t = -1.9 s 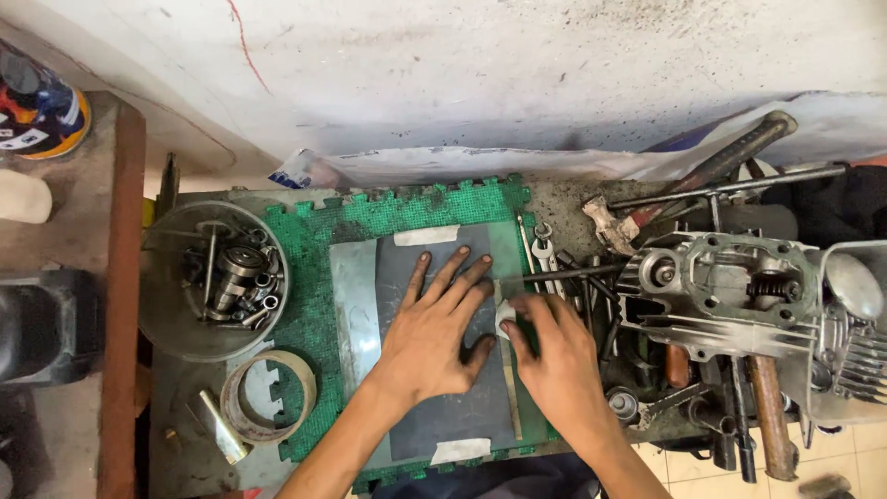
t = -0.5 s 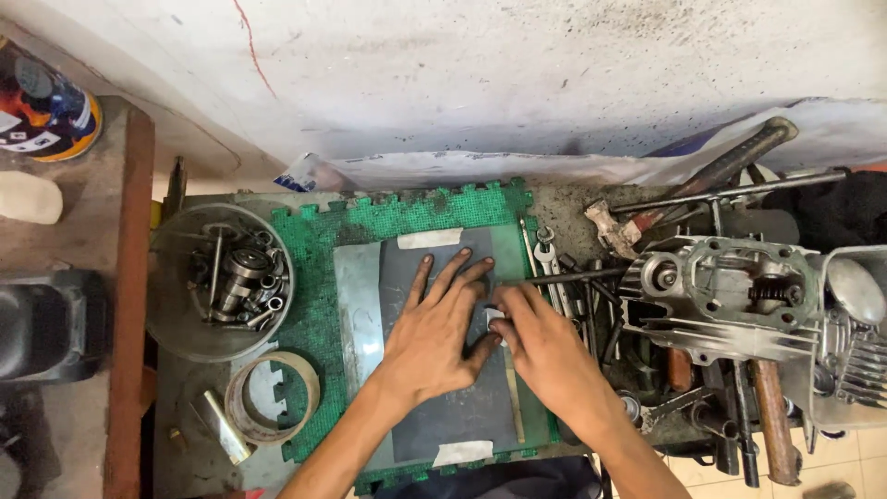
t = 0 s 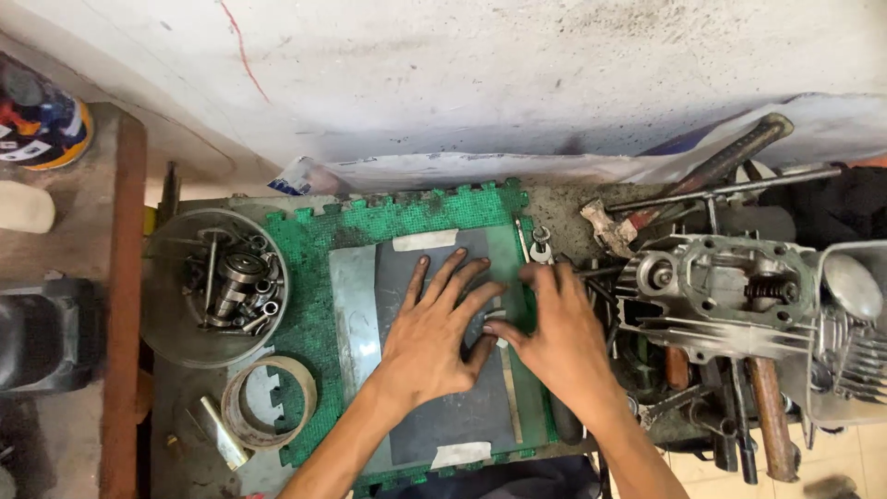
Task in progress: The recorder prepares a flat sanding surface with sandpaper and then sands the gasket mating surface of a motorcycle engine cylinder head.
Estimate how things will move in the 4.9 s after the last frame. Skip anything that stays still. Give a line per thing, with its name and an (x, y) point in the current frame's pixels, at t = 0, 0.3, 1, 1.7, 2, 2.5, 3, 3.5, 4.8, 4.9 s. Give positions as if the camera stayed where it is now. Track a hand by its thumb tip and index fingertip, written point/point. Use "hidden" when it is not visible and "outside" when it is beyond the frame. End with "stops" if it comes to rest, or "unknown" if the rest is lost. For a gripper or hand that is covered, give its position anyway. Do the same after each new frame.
left hand: (487, 349)/(495, 290) (488, 350)/(499, 279) (487, 341)/(493, 285) (485, 369)/(491, 321) (474, 373)/(491, 318) (489, 342)/(488, 293) (447, 251)/(431, 240) (439, 260)/(411, 217) (433, 317)/(396, 262) (437, 301)/(404, 246)
right hand: (492, 324)/(529, 277) (492, 303)/(524, 254) (495, 338)/(518, 260) (509, 348)/(500, 308) (517, 342)/(508, 305) (501, 346)/(502, 303) (496, 348)/(494, 303) (503, 345)/(503, 298) (447, 281)/(439, 232) (443, 292)/(421, 247)

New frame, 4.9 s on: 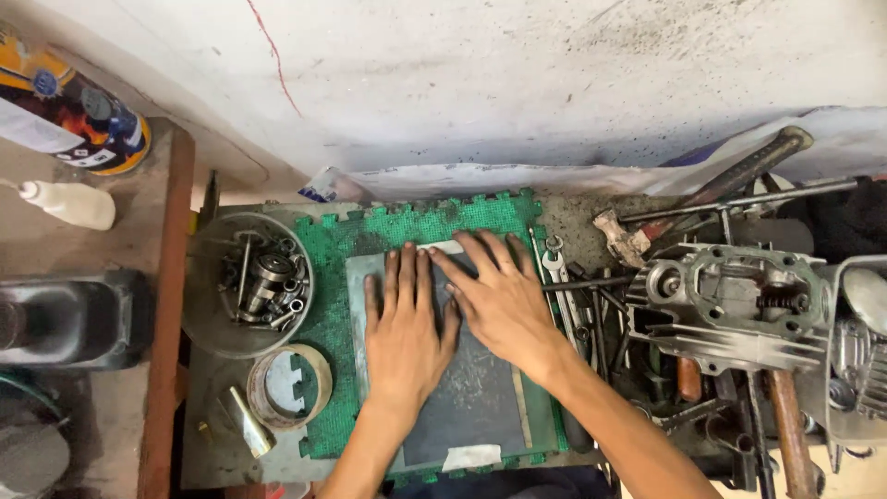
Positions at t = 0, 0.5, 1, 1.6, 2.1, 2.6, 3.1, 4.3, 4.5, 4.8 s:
motorcycle cylinder head: (729, 306) (729, 306) (729, 306) (730, 312) (589, 277) (438, 308) (488, 359) (761, 336) (818, 371) (873, 397)
left hand: (450, 303)/(419, 250) (453, 307)/(402, 257) (644, 394)/(621, 249) (687, 373)/(684, 228) (516, 278)/(512, 241) (388, 326)/(393, 276) (499, 425)/(437, 349) (530, 371)/(530, 332) (589, 385)/(584, 352) (596, 313)/(602, 283)
right hand: (455, 294)/(435, 251) (489, 308)/(481, 262) (809, 346)/(872, 279) (729, 358)/(822, 279) (715, 273)/(660, 214) (528, 269)/(495, 227) (577, 360)/(550, 293) (825, 405)/(851, 342) outside outside

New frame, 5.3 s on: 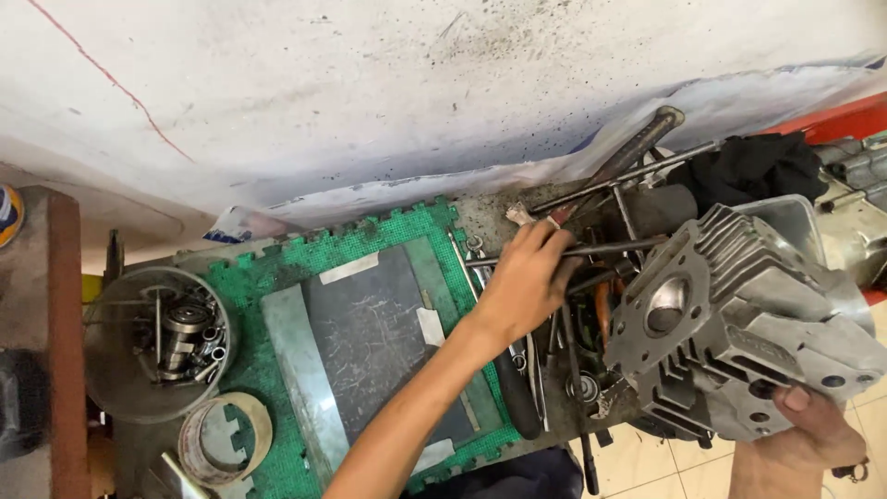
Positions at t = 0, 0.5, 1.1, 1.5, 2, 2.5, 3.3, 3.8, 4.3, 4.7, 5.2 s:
motorcycle cylinder head: (741, 326) (722, 340) (721, 337) (541, 348) (379, 428) (344, 394) (369, 368) (368, 370) (397, 354) (373, 353) (393, 393)
black T-handle socket wrench: (565, 298) (546, 285) (516, 267) (502, 258) stops
left hand: (573, 265)/(569, 241) (556, 245)/(556, 222) (519, 221)/(517, 192) (332, 329)/(332, 297) (313, 323)/(308, 291) (311, 329)/(307, 294) (398, 413)/(340, 365) (295, 362)/(292, 331) (322, 300)/(316, 269) (363, 254)/(349, 225) (387, 255)/(358, 213)
right hand: (788, 375)/(812, 312) (750, 403)/(813, 307) (729, 395)/(815, 301) (546, 407)/(596, 281) (408, 493)/(336, 393) (433, 437)/(291, 439) (434, 342)/(422, 306) (374, 460)/(350, 353) (402, 432)/(380, 420) (361, 419)/(372, 357) (401, 443)/(384, 422)

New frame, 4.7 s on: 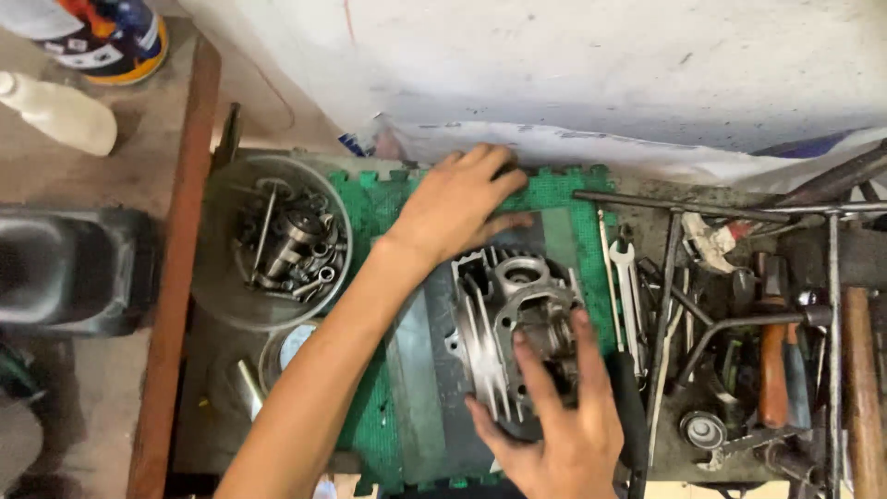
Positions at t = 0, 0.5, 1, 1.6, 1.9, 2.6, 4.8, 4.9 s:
motorcycle cylinder head: (516, 335) (501, 382) (525, 376) (511, 386) (498, 353) (527, 334) (522, 364) (522, 364)
left hand: (519, 222)/(512, 184) (539, 230)/(514, 174) (535, 228)/(507, 174) (538, 226)/(511, 171) (531, 226)/(507, 172) (533, 226)/(509, 174) (409, 429)/(401, 418) (418, 419)/(408, 409)
right hand: (478, 401)/(521, 342) (498, 438)/(491, 411) (508, 448)/(525, 388) (533, 444)/(514, 412) (518, 399)/(493, 365) (517, 413)/(563, 321) (523, 246)/(539, 212) (531, 247)/(543, 204)

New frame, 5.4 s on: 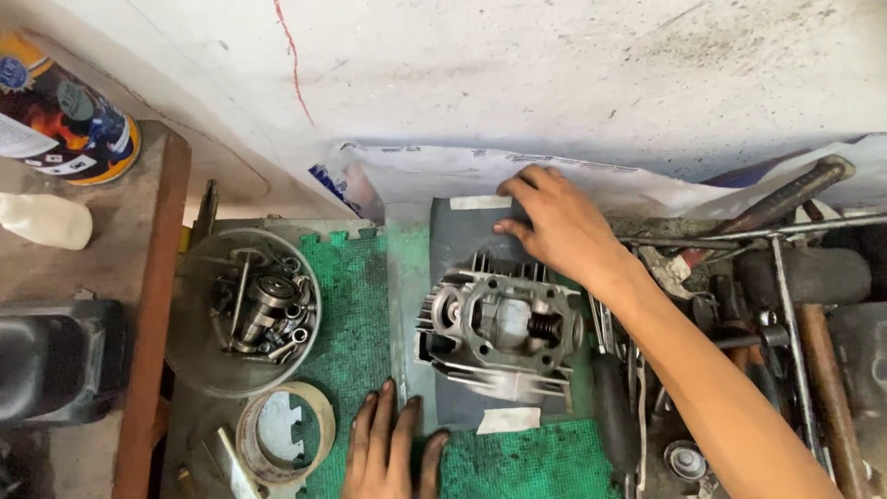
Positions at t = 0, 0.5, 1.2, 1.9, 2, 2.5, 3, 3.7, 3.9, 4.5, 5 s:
motorcycle cylinder head: (499, 327) (494, 332) (487, 339) (485, 331) (485, 331) (503, 325) (503, 312) (527, 297) (510, 301) (504, 284) (498, 306)
black T-handle socket wrench: (631, 252) (631, 252) (631, 252) (643, 290) (649, 295) (618, 262) stops
left hand: (443, 439)/(410, 402) (459, 225)/(462, 205) (517, 206)/(510, 193) (531, 229)/(504, 194) (531, 222)/(511, 180) (508, 206)/(492, 200) (499, 196)/(484, 203) (491, 201)/(477, 202) (487, 197)/(469, 206) (482, 196)/(467, 203) (479, 196)/(469, 200)
right hand: (499, 232)/(506, 193) (494, 411)/(500, 307) (509, 413)/(524, 299) (605, 250)/(601, 228) (604, 258)/(600, 223) (526, 402)/(525, 293) (506, 384)/(559, 262) (490, 363)/(528, 252) (489, 369)/(514, 261) (497, 354)/(488, 248) (474, 378)/(492, 270)

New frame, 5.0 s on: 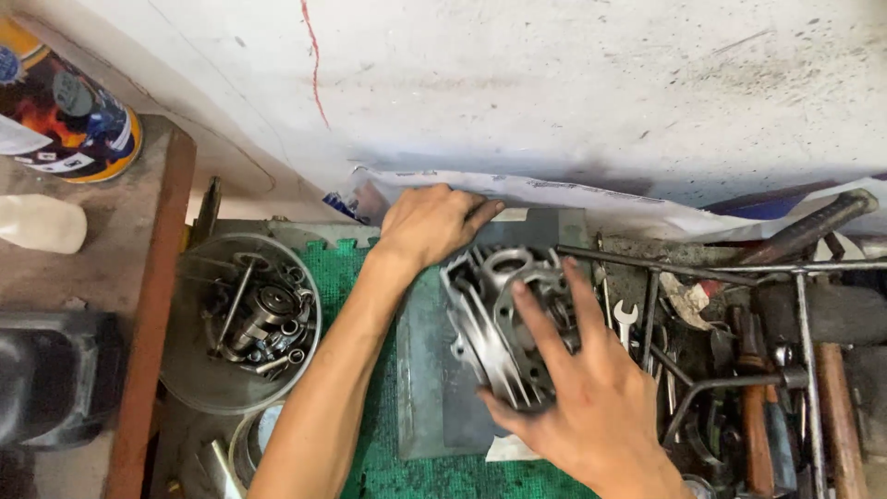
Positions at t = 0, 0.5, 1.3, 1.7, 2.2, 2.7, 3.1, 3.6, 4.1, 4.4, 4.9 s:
motorcycle cylinder head: (513, 326) (519, 314) (509, 331) (521, 336) (513, 330) (525, 338) (508, 354) (514, 321) (510, 319) (508, 347) (516, 373)
right hand: (485, 402)/(513, 292) (509, 415)/(503, 267) (499, 441)/(484, 310) (549, 408)/(511, 301) (535, 419)/(527, 275) (512, 424)/(532, 286) (530, 378)/(556, 272) (463, 360)/(523, 255) (480, 374)/(525, 266) (488, 343)/(562, 288) (469, 435)/(492, 351)

